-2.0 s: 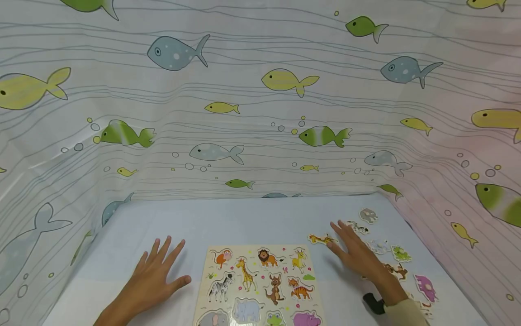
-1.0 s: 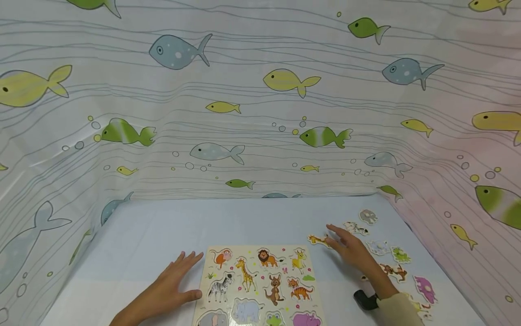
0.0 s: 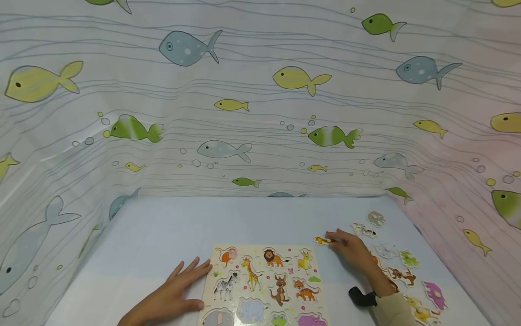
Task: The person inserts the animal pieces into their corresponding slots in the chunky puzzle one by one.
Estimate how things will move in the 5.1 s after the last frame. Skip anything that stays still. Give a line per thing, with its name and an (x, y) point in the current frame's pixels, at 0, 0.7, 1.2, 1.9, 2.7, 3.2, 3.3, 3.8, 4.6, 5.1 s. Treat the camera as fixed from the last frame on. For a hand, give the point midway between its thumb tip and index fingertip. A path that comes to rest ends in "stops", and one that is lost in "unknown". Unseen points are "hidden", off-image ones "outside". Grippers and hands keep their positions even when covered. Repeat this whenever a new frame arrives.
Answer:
giraffe puzzle piece: (328, 242) (328, 242) (328, 241) (327, 240) (305, 242) (288, 247) (284, 248) (265, 255) (251, 264) (250, 267)
right hand: (324, 240) (322, 241) (324, 242) (322, 238) (298, 241) (280, 247) (276, 248) (257, 255) (242, 262) (242, 265)

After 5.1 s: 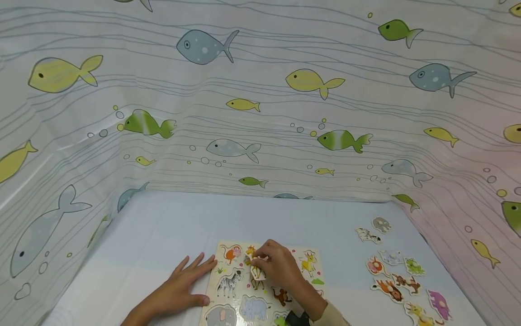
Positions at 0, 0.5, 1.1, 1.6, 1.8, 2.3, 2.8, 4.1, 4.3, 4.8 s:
right hand: (246, 263) (246, 267) (247, 271) (246, 273) (246, 273) (245, 274) (254, 253) (368, 221) (370, 224) (369, 230)

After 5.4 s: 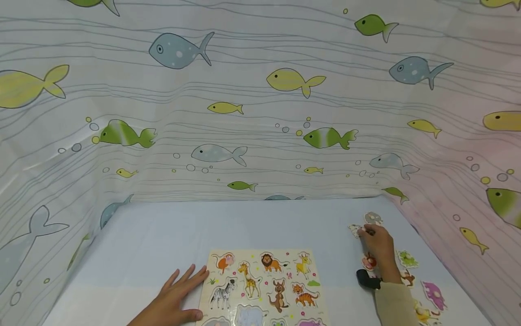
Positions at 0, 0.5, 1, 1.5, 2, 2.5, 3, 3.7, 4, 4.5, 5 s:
zebra puzzle piece: (358, 231) (358, 231) (358, 231) (358, 230) (357, 229) (353, 226) (340, 222) (321, 220) (312, 224) (292, 232) (263, 254)
right hand: (359, 230) (360, 231) (361, 232) (360, 229) (358, 226) (354, 223) (339, 219) (318, 217) (309, 219) (288, 229) (258, 251)

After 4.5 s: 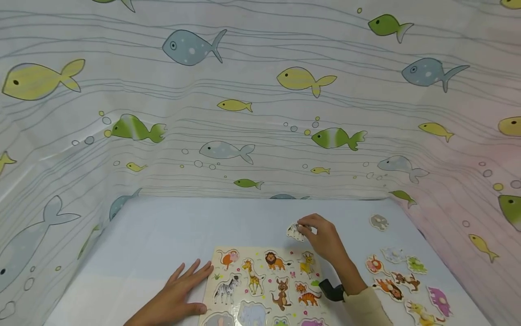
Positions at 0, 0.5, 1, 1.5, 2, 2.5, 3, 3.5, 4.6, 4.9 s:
zebra puzzle piece: (298, 232) (269, 252) (247, 267) (233, 277) (227, 284) (225, 291) stops
right hand: (293, 228) (263, 249) (241, 266) (228, 274) (222, 281) (219, 288) stops

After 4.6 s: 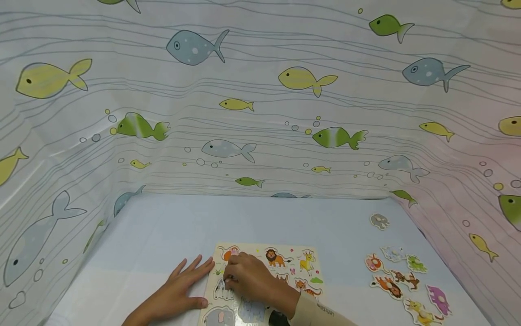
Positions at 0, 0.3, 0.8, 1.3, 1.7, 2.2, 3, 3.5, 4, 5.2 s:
monkey puzzle piece: (374, 263) (374, 263) (374, 263) (374, 263) (374, 263) (374, 263) (373, 263) (372, 262) (368, 258) (333, 248)
right hand: (219, 286) (217, 284) (240, 265) (314, 242) (360, 239) (376, 251) (371, 260) (369, 263) (364, 257) (329, 247)

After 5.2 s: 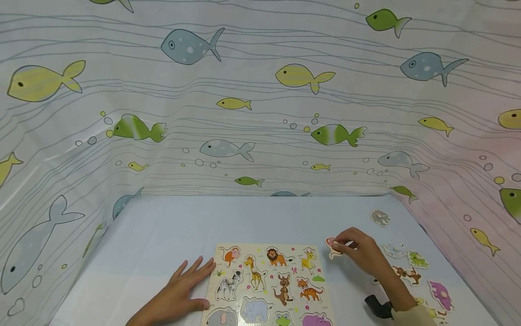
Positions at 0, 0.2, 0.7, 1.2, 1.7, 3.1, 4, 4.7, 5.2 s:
monkey puzzle piece: (335, 246) (324, 244) (298, 245) (276, 250) (260, 250) (227, 254) stops
right hand: (330, 246) (320, 244) (294, 245) (270, 252) (255, 252) (226, 254) stops

